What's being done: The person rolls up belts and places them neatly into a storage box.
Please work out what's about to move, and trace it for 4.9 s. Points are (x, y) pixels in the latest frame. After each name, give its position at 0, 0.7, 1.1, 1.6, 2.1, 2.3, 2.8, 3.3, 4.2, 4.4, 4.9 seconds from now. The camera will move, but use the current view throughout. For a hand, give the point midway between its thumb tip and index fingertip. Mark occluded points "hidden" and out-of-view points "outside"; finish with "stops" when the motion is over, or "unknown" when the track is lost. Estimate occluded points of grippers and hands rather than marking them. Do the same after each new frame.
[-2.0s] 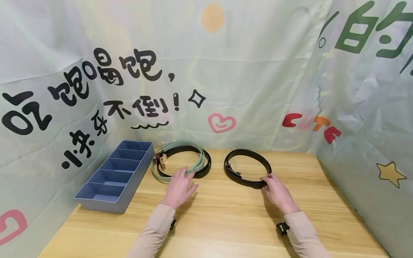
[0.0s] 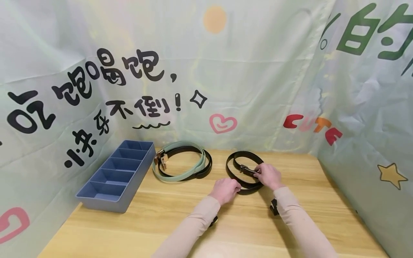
black leather belt with dark buckle: (245, 173) (273, 176) (273, 179) (276, 178) (276, 179) (277, 178) (275, 178) stops
left hand: (242, 192) (235, 190) (238, 191) (237, 191) (235, 193) (234, 192) (234, 193) (235, 193) (233, 195) (232, 194) (229, 193)
right hand: (258, 174) (291, 174) (278, 169) (242, 194) (241, 197) (239, 196) (233, 194) (234, 194) (237, 198) (236, 197) (232, 195)

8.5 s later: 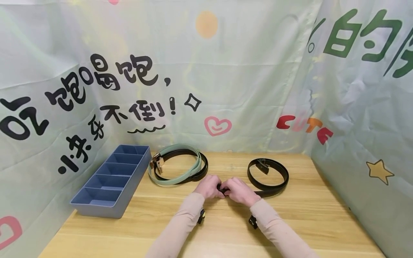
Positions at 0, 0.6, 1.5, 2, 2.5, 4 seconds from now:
black leather belt with dark buckle: (264, 178) (262, 178) (261, 178) (260, 178) (258, 177) (255, 177)

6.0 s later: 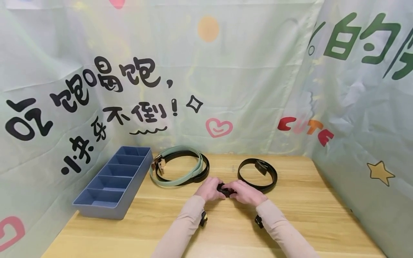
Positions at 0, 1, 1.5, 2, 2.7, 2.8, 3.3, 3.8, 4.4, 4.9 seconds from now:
black leather belt with dark buckle: (254, 178) (250, 177) (250, 176) (249, 176) (248, 176) (248, 176) (246, 177) (245, 176) stops

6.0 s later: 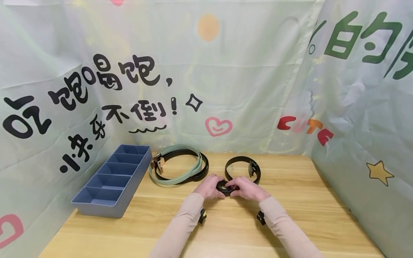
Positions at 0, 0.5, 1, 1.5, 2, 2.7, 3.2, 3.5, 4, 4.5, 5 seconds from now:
black leather belt with dark buckle: (240, 175) (239, 174) (237, 174) (237, 175) (237, 175) (237, 176) (237, 176) (237, 175) (236, 177) (248, 179) (255, 181)
right hand: (230, 193) (229, 193) (227, 193) (229, 192) (231, 191) (232, 191) (232, 191) (230, 189) (242, 181) (257, 173) (267, 172)

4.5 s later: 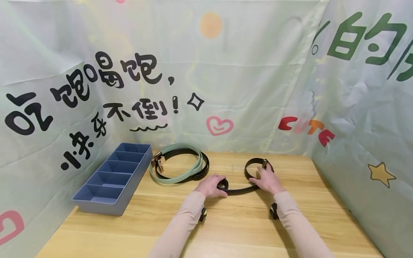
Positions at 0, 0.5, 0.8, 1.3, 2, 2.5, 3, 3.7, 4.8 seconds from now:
black leather belt with dark buckle: (248, 179) (255, 181) (255, 182) (251, 179) (255, 176) (256, 176) (255, 176) (252, 175) (250, 175)
right hand: (258, 173) (267, 172) (268, 173) (255, 174) (230, 187) (230, 191) stops

